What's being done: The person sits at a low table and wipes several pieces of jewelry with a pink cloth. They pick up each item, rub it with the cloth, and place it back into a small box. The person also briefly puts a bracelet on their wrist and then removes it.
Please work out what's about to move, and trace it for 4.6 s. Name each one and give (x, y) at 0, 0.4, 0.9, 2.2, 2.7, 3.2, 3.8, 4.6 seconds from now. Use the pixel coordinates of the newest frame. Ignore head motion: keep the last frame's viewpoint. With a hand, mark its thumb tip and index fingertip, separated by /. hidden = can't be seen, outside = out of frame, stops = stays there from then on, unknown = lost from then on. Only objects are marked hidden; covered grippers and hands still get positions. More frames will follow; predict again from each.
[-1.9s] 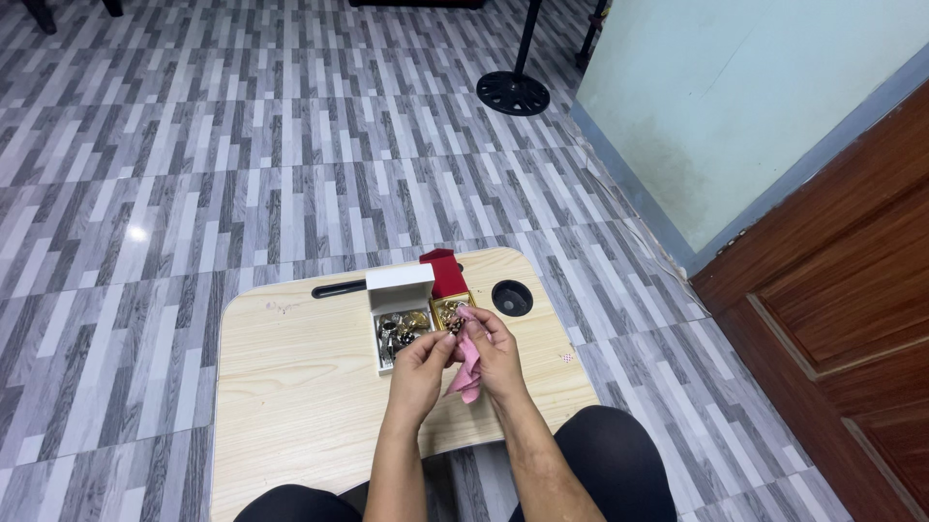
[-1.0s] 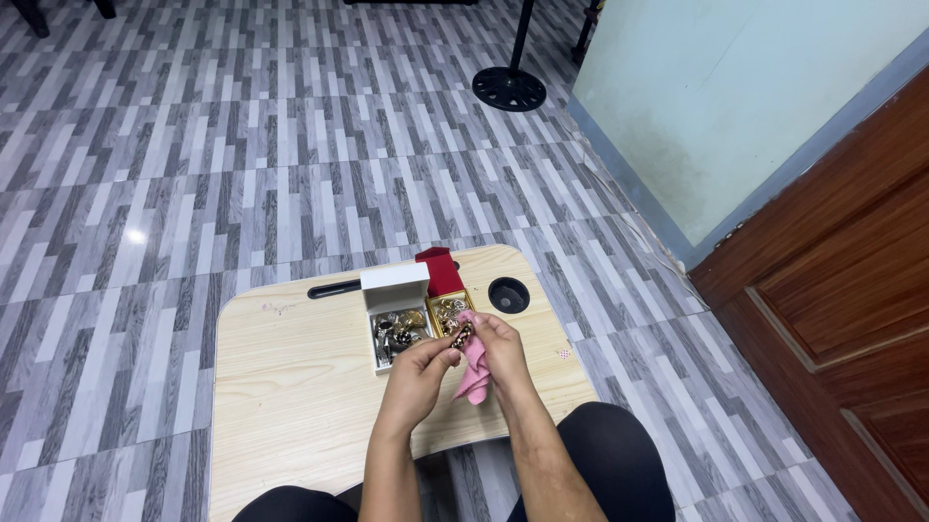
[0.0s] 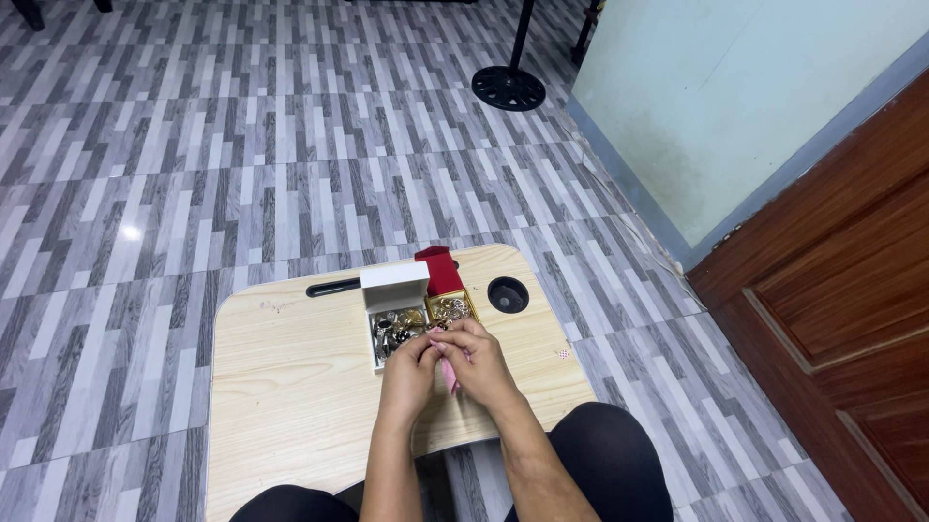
pink cloth: (449, 371) (461, 365) (464, 369) (466, 371) (470, 366) (464, 363) (465, 365) (448, 376)
gold and black bracelet: (433, 332) (450, 341) (457, 328) (452, 332) (460, 324) (451, 332) (453, 332) hidden
left hand: (437, 346)/(438, 334) (446, 352)/(447, 340) (449, 345)/(457, 330) (445, 347)/(444, 333) (448, 343)/(451, 327) (446, 345)/(444, 331) (446, 347)/(444, 331) (441, 346)/(443, 342)
right hand: (443, 346)/(433, 335) (461, 328)/(452, 328) (477, 315)/(457, 319) (475, 312)/(456, 316) (480, 318)/(463, 324) (466, 320)/(457, 316) (473, 313)/(458, 316) (439, 340)/(433, 336)

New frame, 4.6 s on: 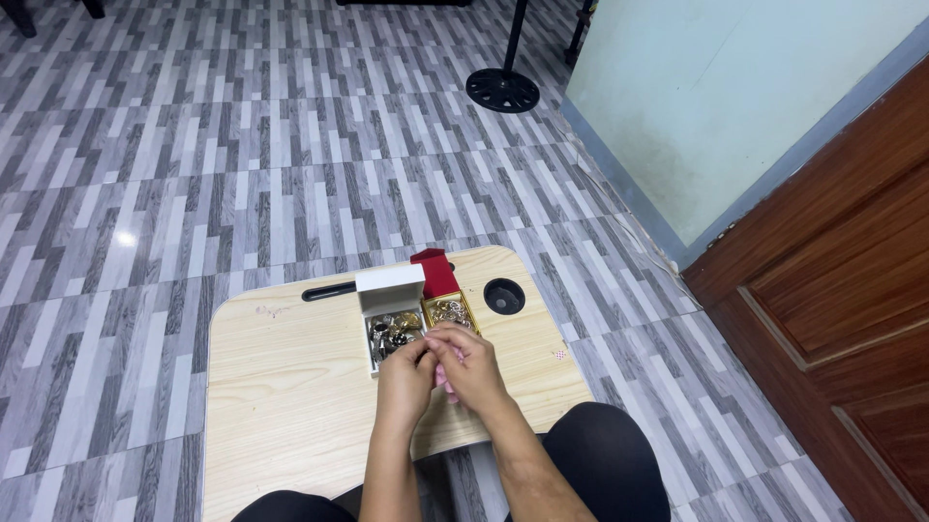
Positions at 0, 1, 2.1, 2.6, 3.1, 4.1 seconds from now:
pink cloth: (444, 380) (463, 371) (453, 374) (459, 378) (446, 379) (498, 350)
gold and black bracelet: hidden (451, 325) (435, 342) (439, 341) (422, 339) (388, 331)
left hand: (436, 350)/(439, 346) (440, 345)/(441, 331) (439, 352)/(430, 335) (443, 361)/(428, 319) (430, 358)/(414, 326) (377, 349)/(383, 332)
right hand: (435, 343)/(429, 339) (476, 316)/(458, 319) (448, 337)/(441, 326) (451, 333)/(450, 328) (433, 344)/(429, 339) (477, 315)/(476, 311)

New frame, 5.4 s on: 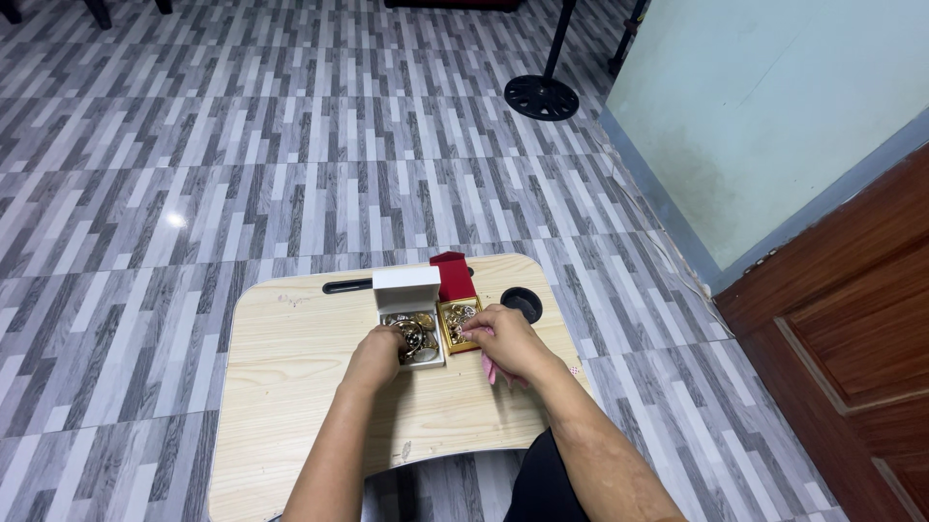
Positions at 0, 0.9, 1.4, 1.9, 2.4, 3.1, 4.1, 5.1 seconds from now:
pink cloth: (491, 368) (469, 396) (469, 391) (467, 384) (468, 384) (486, 386) (484, 387) (487, 373)
gold and black bracelet: (409, 338) (414, 336) (425, 347) (423, 330) (412, 320) (419, 319) hidden hidden
left hand: (389, 352)/(403, 348) (399, 335)/(393, 326) (410, 334)/(405, 332) (409, 321)/(403, 325) (399, 317)/(389, 324) (396, 277)/(386, 261) (405, 344)/(399, 329) (458, 356)/(426, 320)
right hand: (469, 333)/(466, 329) (449, 370)/(438, 347) (446, 364)/(442, 338) (446, 354)/(445, 325) (447, 353)/(445, 325) (458, 349)/(453, 322) (445, 361)/(444, 348) (463, 331)/(466, 319)

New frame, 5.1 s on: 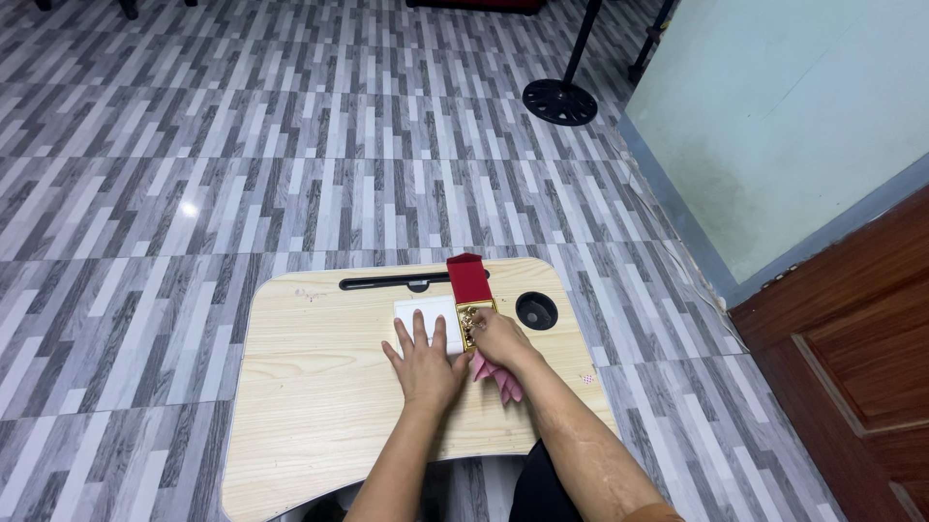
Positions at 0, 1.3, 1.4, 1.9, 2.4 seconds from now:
pink cloth: (496, 376) (509, 368) (511, 368) (517, 366) (523, 362)
white jewelry box: (428, 329) (352, 321) (351, 321) (339, 328) (339, 328)
gold jewelry box with red lid: (473, 312) (473, 312) (473, 312) (467, 319) (430, 327)
left hand: (469, 358)/(438, 320) (389, 346)/(357, 304) (395, 344)/(359, 310) (458, 331)/(450, 335) (415, 339)/(406, 341)
right hand: (475, 332)/(478, 320) (492, 331)/(491, 315) (495, 323)/(494, 312) (510, 329)/(510, 307) (506, 334)/(513, 315)

